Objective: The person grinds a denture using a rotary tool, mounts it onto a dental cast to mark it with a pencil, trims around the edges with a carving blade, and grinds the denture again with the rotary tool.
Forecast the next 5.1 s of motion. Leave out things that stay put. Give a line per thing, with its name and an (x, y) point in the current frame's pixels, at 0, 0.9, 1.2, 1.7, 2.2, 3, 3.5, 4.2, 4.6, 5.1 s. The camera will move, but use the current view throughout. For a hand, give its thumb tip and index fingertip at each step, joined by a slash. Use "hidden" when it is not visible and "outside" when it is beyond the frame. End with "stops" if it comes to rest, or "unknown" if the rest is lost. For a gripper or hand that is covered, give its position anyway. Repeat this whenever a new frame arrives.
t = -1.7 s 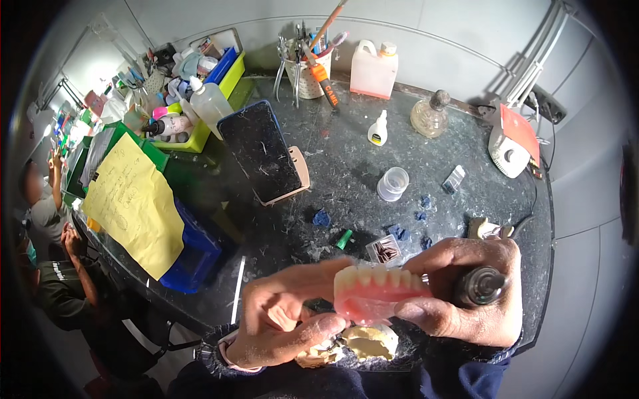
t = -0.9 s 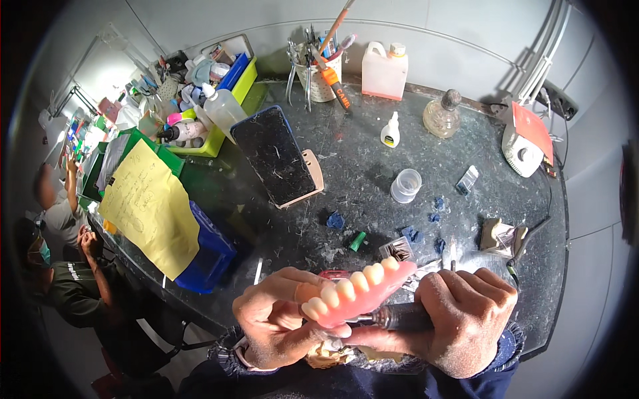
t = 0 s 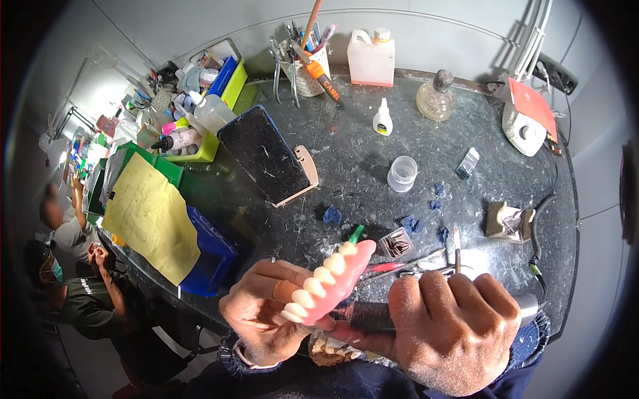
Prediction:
pink denture with white teeth: (329, 283) (328, 323) (323, 324) (323, 324) (320, 321) (313, 319) (306, 299) (304, 285) (307, 285) (312, 285)
black and silver rotary tool handpiece: (404, 315) (421, 325) (408, 328) (407, 325) (407, 325) (400, 341) (401, 326) stops
left hand: (320, 312)/(302, 289) (342, 337)/(301, 294) (335, 311)/(308, 295) (324, 319)/(295, 294) (312, 320)/(308, 309) (287, 315)/(296, 312) (292, 333)/(277, 256) (309, 330)/(296, 260) (301, 328)/(297, 261) (304, 335)/(295, 258)
right hand: (343, 325)/(419, 303) (342, 338)/(430, 312) (352, 329)/(409, 295) (369, 313)/(406, 295) (390, 308)/(404, 297) (389, 327)/(411, 314) (340, 332)/(411, 319) (358, 316)/(417, 306) (369, 309)/(417, 301) (411, 300)/(419, 297)

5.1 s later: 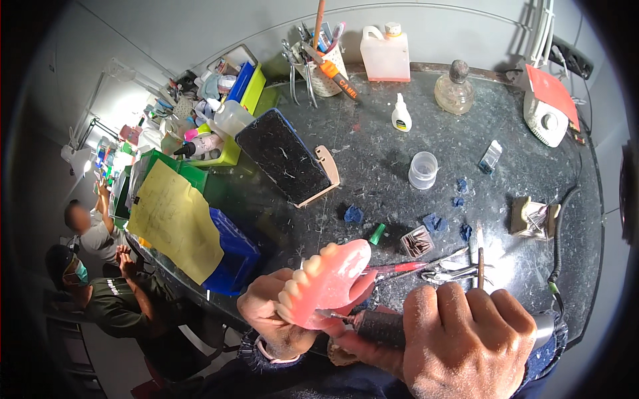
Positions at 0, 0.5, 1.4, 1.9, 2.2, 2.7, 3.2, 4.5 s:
pink denture with white teeth: (326, 285) (338, 312) (348, 316) (402, 358) (394, 371) (386, 335) (380, 307) (384, 306)
black and silver rotary tool handpiece: (414, 330) (427, 332) (499, 289) (474, 301) (483, 326) (485, 318) (436, 310) (433, 314)
left hand: (312, 335)/(312, 258) (318, 326)/(319, 301) (345, 329)/(323, 294) (370, 315)/(373, 336) (353, 301)/(241, 278) (358, 363)/(382, 298) (359, 345)/(361, 293) (362, 338)/(366, 291)
right hand: (426, 303)/(434, 300) (425, 304)/(448, 296) (424, 329)/(459, 272) (404, 345)/(398, 312) (399, 357)/(396, 320) (385, 337)/(417, 298) (384, 332)/(445, 292) (382, 323)/(439, 290)

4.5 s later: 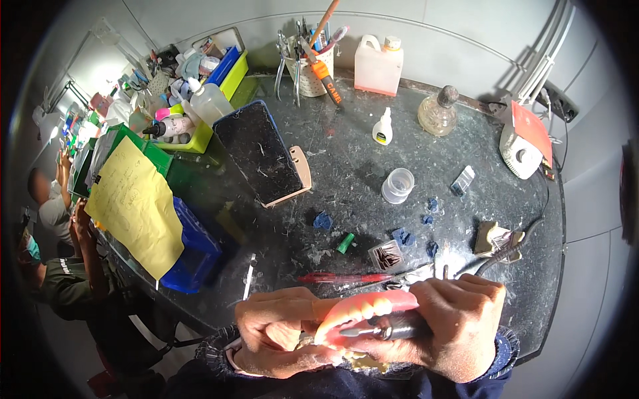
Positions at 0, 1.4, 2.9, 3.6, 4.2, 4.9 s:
pink denture with white teeth: (359, 317) (324, 328) (363, 356) (363, 356) (366, 359) (360, 365)
black and silver rotary tool handpiece: (407, 325) (436, 311) (415, 307) (404, 317) stops
left hand: (338, 348)/(341, 301) (320, 331)/(308, 288) (347, 371)/(314, 340) (348, 387)/(324, 339) (351, 377)/(318, 348) (342, 370)/(326, 348)
right hand: (356, 333)/(413, 303) (370, 374)/(399, 315) (371, 315)/(408, 296) (363, 337)/(397, 301) (356, 346)/(395, 298) (356, 351)/(393, 300)

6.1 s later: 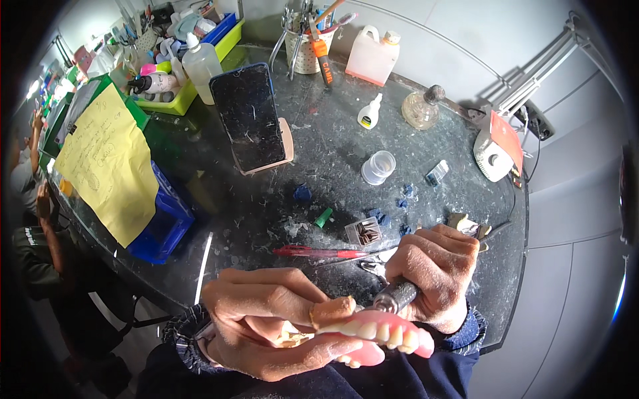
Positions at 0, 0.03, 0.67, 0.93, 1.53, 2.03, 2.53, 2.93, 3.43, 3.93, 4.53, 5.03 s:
pink denture with white teeth: (376, 335) (376, 332) (348, 297) (357, 309) (359, 313) (382, 308) (371, 299) (368, 298) (358, 310) (361, 308) (352, 302) (346, 296)
black and silver rotary tool handpiece: (400, 294) (402, 290) (449, 276) (452, 284) (444, 284) (481, 287) (474, 283) (473, 284) (466, 290) (466, 286) (415, 293) (406, 291)
left hand: (345, 339)/(333, 314) (345, 338)/(333, 316) (349, 324)/(300, 300) (368, 343)/(313, 303) (366, 360)/(321, 320) (354, 336)/(327, 310) (343, 326)/(333, 311) (350, 323)/(333, 316) (338, 343)/(327, 290) (341, 336)/(330, 287) (348, 343)/(336, 280) (334, 343)/(329, 281)
right hand: (357, 312)/(403, 273) (357, 310)/(404, 271) (377, 304)/(385, 255) (379, 294)/(380, 261) (371, 301)/(373, 258) (409, 310)/(407, 270) (398, 312)/(402, 266) (395, 306)/(396, 264) (392, 315)/(390, 267) (394, 311)/(390, 261) (371, 297)/(429, 249) (350, 313)/(428, 262)

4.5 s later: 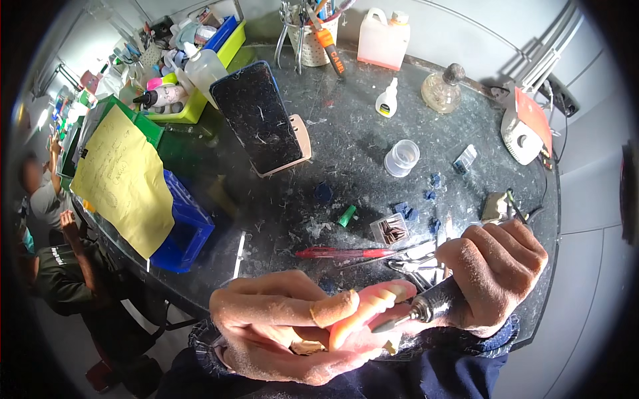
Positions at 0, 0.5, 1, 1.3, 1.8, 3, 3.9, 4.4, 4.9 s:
pink denture with white teeth: (366, 314) (363, 306) (362, 303) (364, 301) (363, 302) (371, 301) stops
black and silver rotary tool handpiece: (439, 300) (430, 297) (424, 297) (427, 295) (429, 292) (434, 293) (425, 298) stops
left hand: (363, 355)/(345, 294) (350, 353)/(341, 292) (353, 349)/(340, 288) (350, 345)/(340, 288) (341, 344)/(338, 295) (351, 334)/(350, 282) (360, 337)/(351, 285) (367, 337)/(353, 285) (375, 332)/(359, 292)
right hand: (391, 305)/(456, 250) (369, 321)/(455, 264) (365, 318)/(449, 264) (365, 316)/(450, 260) (369, 320)/(452, 260) (370, 317)/(456, 263) (373, 303)/(449, 265) (367, 320)/(451, 266) (365, 317)/(448, 263)

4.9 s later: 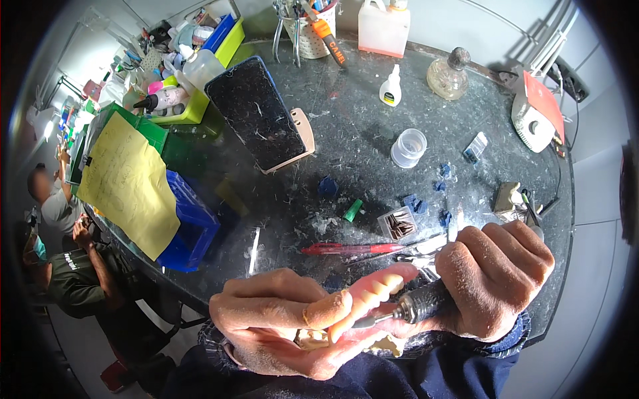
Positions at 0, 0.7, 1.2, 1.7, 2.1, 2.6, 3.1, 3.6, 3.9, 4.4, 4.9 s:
pink denture with white teeth: (369, 305) (371, 303) (371, 297) (368, 291) (371, 296) (375, 298) (378, 307) (385, 312) (356, 311) (374, 362) (408, 351)
black and silver rotary tool handpiece: (429, 300) (435, 297) (438, 294) (440, 294) (430, 293) (428, 298) (488, 295) (504, 309) (476, 320) (461, 311) (461, 303)
left hand: (376, 336)/(354, 297) (366, 333)/(347, 297) (363, 334)/(344, 298) (355, 339)/(330, 261) (362, 339)/(335, 268) (358, 333)/(337, 265) (350, 344)/(329, 267) (364, 337)/(370, 271) (338, 355)/(331, 293) (392, 366)/(338, 383) (348, 345)/(344, 365)
right hand: (364, 321)/(456, 263) (387, 288)/(460, 264) (376, 301)/(465, 259) (379, 325)/(456, 273) (376, 325)/(445, 274) (378, 329)/(441, 272) (391, 338)/(450, 256) (411, 334)/(430, 275) (392, 326)/(411, 286) (411, 363)/(441, 270) (415, 366)/(425, 273)

